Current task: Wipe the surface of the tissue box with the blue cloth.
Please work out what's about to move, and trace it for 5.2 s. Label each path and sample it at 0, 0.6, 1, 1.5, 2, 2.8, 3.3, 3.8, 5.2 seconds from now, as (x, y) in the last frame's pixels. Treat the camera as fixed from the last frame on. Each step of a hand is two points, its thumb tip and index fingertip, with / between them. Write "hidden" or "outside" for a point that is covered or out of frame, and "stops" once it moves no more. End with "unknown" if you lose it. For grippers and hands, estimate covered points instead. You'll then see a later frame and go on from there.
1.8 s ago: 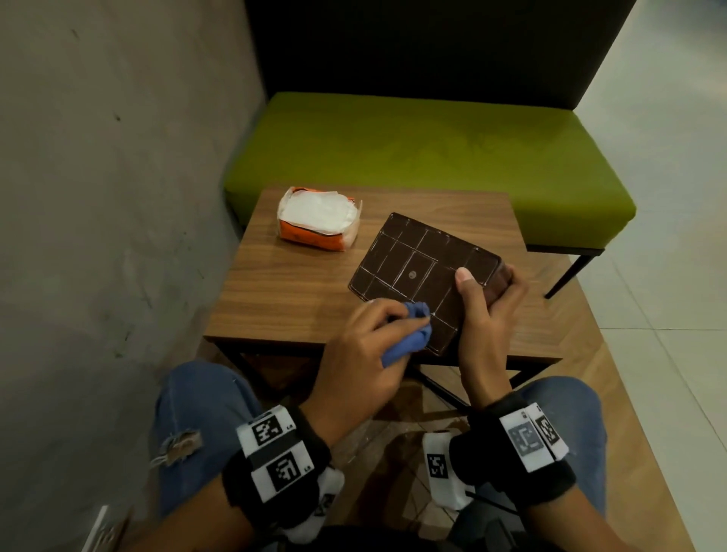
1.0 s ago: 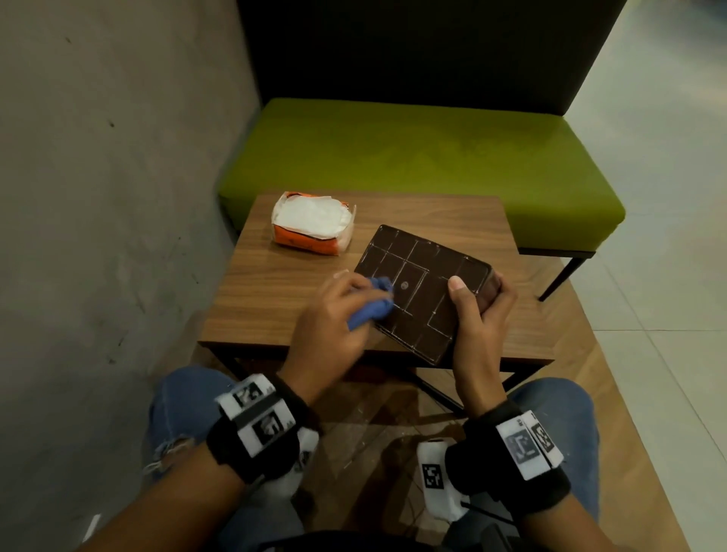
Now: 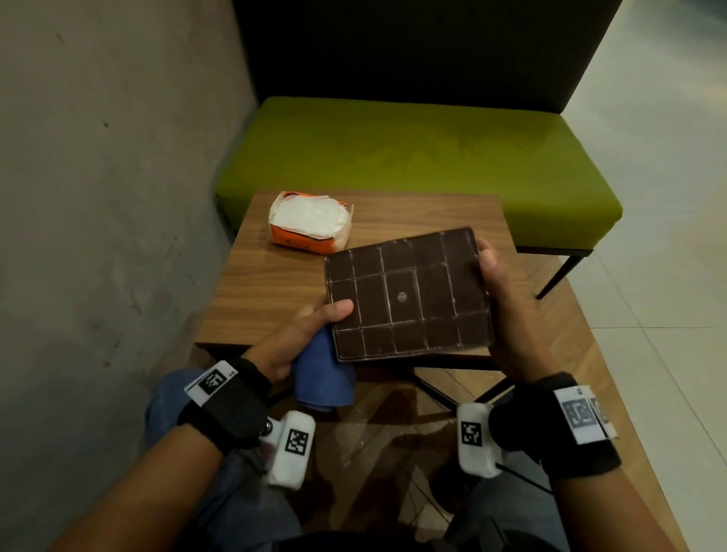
blue cloth: (323, 370) (326, 316) (390, 325) (375, 317) (359, 318) (376, 325) (364, 316) (356, 315) (350, 274)
dark brown tissue box body: (409, 298) (440, 307) (430, 325) (433, 315) (431, 319) (435, 317) (434, 313) (437, 308) (434, 302)
dark brown tissue box lid: (407, 296) (435, 300) (412, 317) (409, 308) (406, 314) (410, 311) (405, 307) (415, 301) (420, 297)
left hand: (356, 310)/(363, 303) (335, 325)/(325, 278) (412, 333)/(388, 280) (391, 323)/(354, 286) (383, 317)/(353, 292) (393, 328)/(357, 294) (387, 310)/(344, 285) (374, 330)/(350, 291) (375, 278)/(350, 251)
right hand: (473, 253)/(471, 239) (469, 292)/(518, 289) (429, 289)/(463, 281) (425, 282)/(476, 271) (425, 287)/(474, 277) (428, 290)/(479, 278) (420, 293)/(485, 278) (443, 270)/(489, 268) (454, 286)/(490, 282)

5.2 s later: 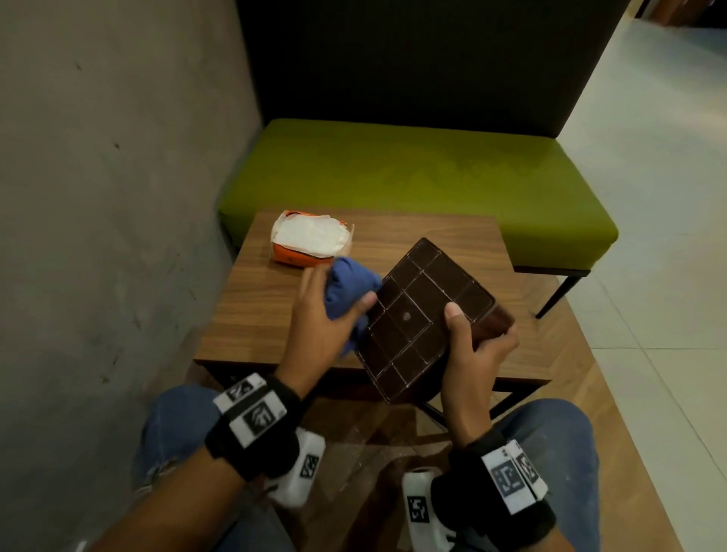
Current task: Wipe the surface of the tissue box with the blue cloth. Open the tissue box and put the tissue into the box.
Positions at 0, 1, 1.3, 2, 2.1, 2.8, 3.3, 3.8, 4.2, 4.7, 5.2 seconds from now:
blue cloth: (350, 294) (388, 346) (353, 311) (309, 345) (308, 345) (265, 390) (264, 386) (220, 402) (205, 346) (221, 250) (261, 285)
dark brown tissue box body: (432, 323) (445, 313) (440, 350) (441, 327) (440, 323) stops
dark brown tissue box lid: (418, 318) (437, 301) (437, 329) (442, 302) (442, 298) (443, 308) stops
left hand: (374, 298)/(350, 271) (415, 371)/(404, 314) (376, 306)/(350, 268) (324, 330)/(313, 301) (318, 331)/(307, 306) (308, 377)/(324, 332) (302, 364)/(309, 305) (313, 320)/(317, 330) (238, 329)/(242, 315) (222, 291)/(233, 292) (251, 305)/(257, 280)
right hand: (451, 308)/(487, 304) (470, 295)/(492, 307) (473, 330)/(458, 335) (460, 313)/(467, 340) (460, 312)/(457, 331) (337, 377)/(339, 353) (343, 352)/(332, 336) (347, 336)/(340, 289) (319, 324)/(326, 308) (330, 293)/(328, 285) (328, 313)/(335, 276)

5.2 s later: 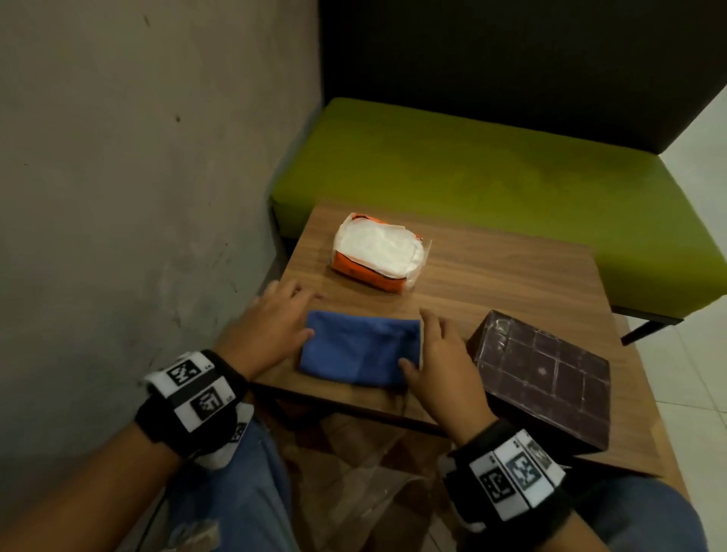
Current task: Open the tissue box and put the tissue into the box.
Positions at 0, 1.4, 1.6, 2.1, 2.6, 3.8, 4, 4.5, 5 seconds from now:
dark brown tissue box body: (538, 389) (533, 398) (526, 397) (526, 397) (524, 401) (549, 396) (531, 387) (533, 373) (520, 356)
dark brown tissue box lid: (543, 374) (527, 377) (518, 376) (516, 376) (513, 380) (493, 231) (514, 281) (519, 295) (519, 295)
left hand: (312, 329)/(320, 298) (494, 420)/(507, 320) (489, 422)/(493, 319) (494, 424)/(498, 317) (490, 430)/(492, 315) (441, 222)/(437, 220) (472, 261)/(461, 264) (460, 251)/(456, 250) (387, 270)/(385, 256)
right hand: (404, 355)/(415, 309) (536, 434)/(527, 337) (533, 432)/(517, 337) (539, 434)/(513, 330) (534, 437)/(511, 326) (568, 381)/(583, 348) (566, 396)/(566, 363) (569, 390)/(567, 352) (550, 367)/(553, 337)

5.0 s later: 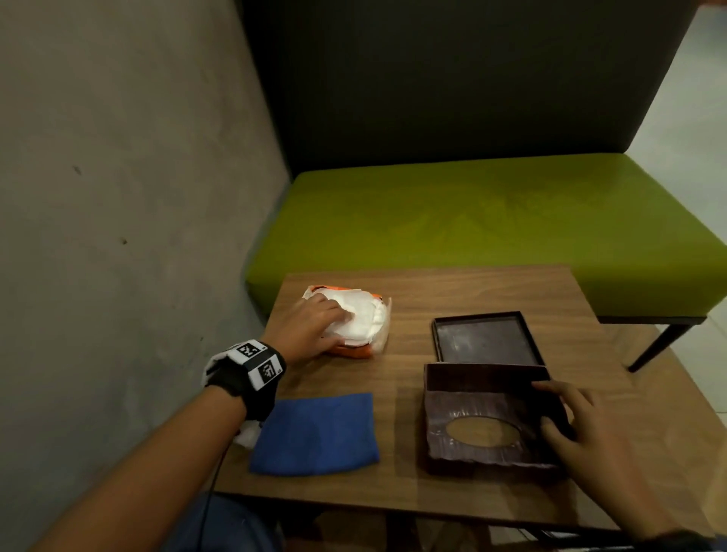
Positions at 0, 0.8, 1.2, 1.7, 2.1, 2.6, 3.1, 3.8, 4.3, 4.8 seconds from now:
dark brown tissue box body: (493, 419) (496, 417) outside stops
stack of white tissues: (350, 314) (348, 301) (315, 278) (366, 381) (403, 443) (443, 485) (453, 488) (443, 494) (459, 520) (484, 507)
left hand: (344, 342)/(345, 325) (339, 301)/(333, 291) (273, 263)/(274, 255) (330, 351)/(353, 357) (376, 404)/(383, 397) (384, 415)/(407, 440) (361, 418)/(397, 409) (341, 413)/(378, 420) (490, 506)/(403, 402) (481, 480)/(492, 444)
right hand: (538, 420)/(531, 385) (525, 416)/(531, 369) (505, 397)/(524, 344) (419, 371)/(411, 372) (380, 460)/(409, 454) (492, 430)/(459, 423) (481, 453)/(458, 427) (465, 467)/(464, 435) (450, 492)/(460, 443) (510, 441)/(459, 439)

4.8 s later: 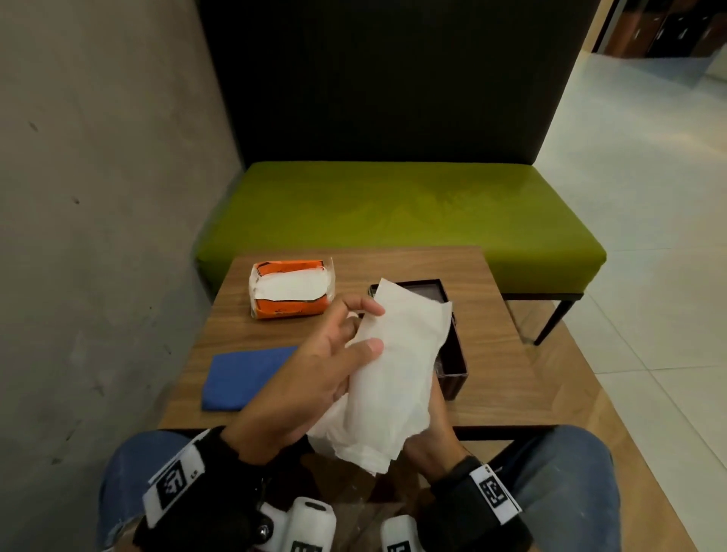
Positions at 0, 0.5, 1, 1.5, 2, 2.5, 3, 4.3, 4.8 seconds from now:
stack of white tissues: (386, 378) (382, 385) (372, 389) (367, 389) (383, 397) (374, 398) (382, 349) (411, 345) (397, 347)
left hand: (379, 343)/(386, 316) (378, 362)/(365, 346) (357, 328)/(368, 330) (329, 339)/(322, 320) (355, 343)/(359, 325) (369, 350)/(369, 337) (353, 358)/(357, 343) (381, 340)/(377, 325) (354, 317)/(366, 317)
right hand: (413, 350)/(377, 349) (390, 354)/(386, 343) (372, 358)/(373, 340) (386, 364)/(390, 342) (431, 338)/(384, 342) (379, 354)/(376, 345) (400, 345)/(407, 323) (438, 342)/(450, 321) (393, 357)/(392, 343)

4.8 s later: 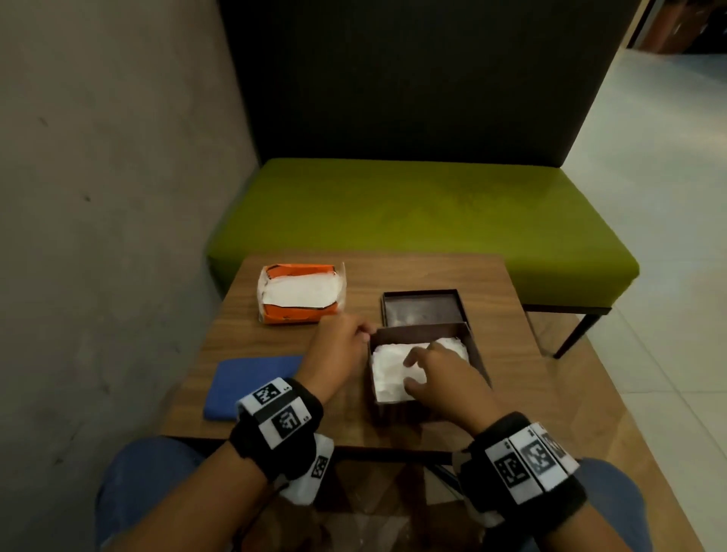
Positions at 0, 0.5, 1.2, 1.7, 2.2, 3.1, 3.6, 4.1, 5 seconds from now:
stack of white tissues: (409, 368) (423, 369) (423, 369) (423, 369) (423, 369) (423, 369) (423, 369) hidden hidden
stack of white tissues: (302, 290) (315, 291) (316, 284) (271, 246) (323, 361) (363, 423) (362, 400) (418, 363) (412, 368)
left hand: (364, 331)/(376, 331) (315, 311)/(319, 286) (309, 279)/(309, 271) (259, 236)/(253, 225) (289, 318)/(314, 330) (382, 398)/(369, 365) (323, 389)/(340, 370) (374, 369)/(362, 326) (379, 371)/(377, 344)
right hand: (404, 376)/(403, 359) (386, 384)/(384, 372) (388, 380)/(384, 367) (388, 382)/(388, 367) (381, 370)/(386, 366) (375, 389)/(376, 369) (392, 404)/(392, 373) (444, 361)/(441, 341) (399, 380)/(400, 354)

